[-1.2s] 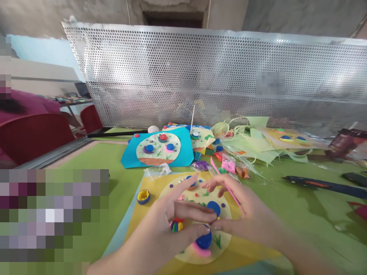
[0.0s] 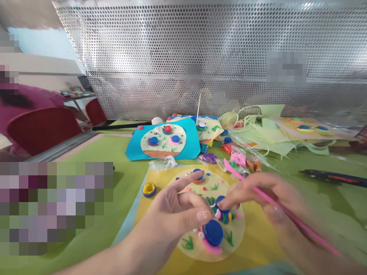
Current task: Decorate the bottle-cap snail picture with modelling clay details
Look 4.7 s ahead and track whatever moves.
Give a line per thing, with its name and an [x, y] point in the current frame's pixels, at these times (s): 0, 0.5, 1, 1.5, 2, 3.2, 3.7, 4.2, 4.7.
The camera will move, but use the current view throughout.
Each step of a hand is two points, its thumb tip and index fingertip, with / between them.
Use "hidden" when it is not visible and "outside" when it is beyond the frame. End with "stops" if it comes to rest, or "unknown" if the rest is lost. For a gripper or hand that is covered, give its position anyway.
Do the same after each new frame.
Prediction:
pink plastic clay sculpting tool: [275, 205] [269, 215] [271, 210] [264, 194] [265, 192] [281, 219] [280, 211] [280, 203] [263, 200]
left hand: [211, 212]/[202, 174] [229, 226]/[198, 166] [231, 264]/[206, 168] [224, 245]/[202, 161] unknown
right hand: [265, 207]/[241, 197] [222, 245]/[239, 216] [219, 265]/[236, 200] [221, 247]/[240, 188] [228, 242]/[238, 188] [284, 232]/[279, 229] unknown

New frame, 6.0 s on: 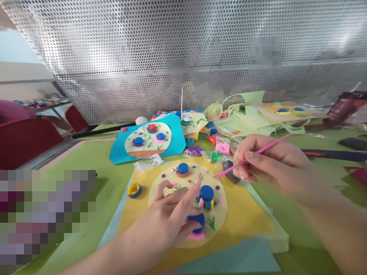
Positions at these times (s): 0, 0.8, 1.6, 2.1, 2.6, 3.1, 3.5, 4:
pink plastic clay sculpting tool: [253, 155] [225, 179] [224, 189] [223, 190] [233, 188] [224, 188] [219, 189] [213, 191]
left hand: [195, 219]/[204, 182] [190, 204]/[175, 164] [185, 201]/[183, 173] [187, 209]/[168, 160] [187, 216]/[167, 160] [191, 221]/[174, 162] [190, 216]/[175, 168] [194, 224]/[181, 177]
right hand: [242, 151]/[243, 167] [213, 181]/[211, 189] [215, 195]/[209, 205] [215, 194]/[210, 204] [222, 195]/[219, 203] [214, 190]/[217, 205] [206, 190]/[212, 204] [204, 187]/[210, 202]

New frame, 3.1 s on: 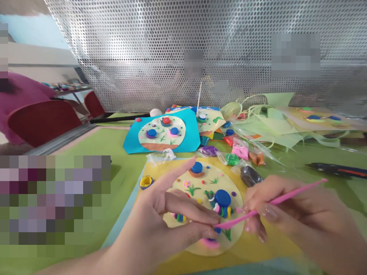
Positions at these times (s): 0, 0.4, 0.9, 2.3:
pink plastic clay sculpting tool: [271, 203] [261, 202] [248, 202] [239, 206]
left hand: [219, 232]/[196, 160] [216, 224]/[194, 166] [221, 236]/[198, 177] [224, 243]/[217, 196]
right hand: [256, 203]/[258, 221] [244, 200]/[247, 218] [237, 195]/[242, 214] [232, 194]/[239, 217]

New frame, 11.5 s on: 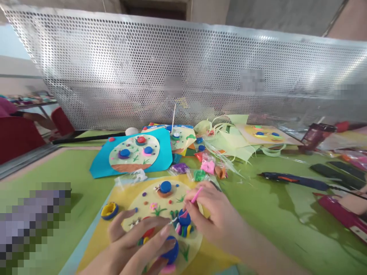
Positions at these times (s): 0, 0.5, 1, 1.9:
pink plastic clay sculpting tool: [193, 201] [185, 206] [191, 201] [193, 203]
left hand: [158, 248]/[170, 235] [156, 247]/[171, 230] [161, 248]/[174, 223] [170, 253]/[180, 223]

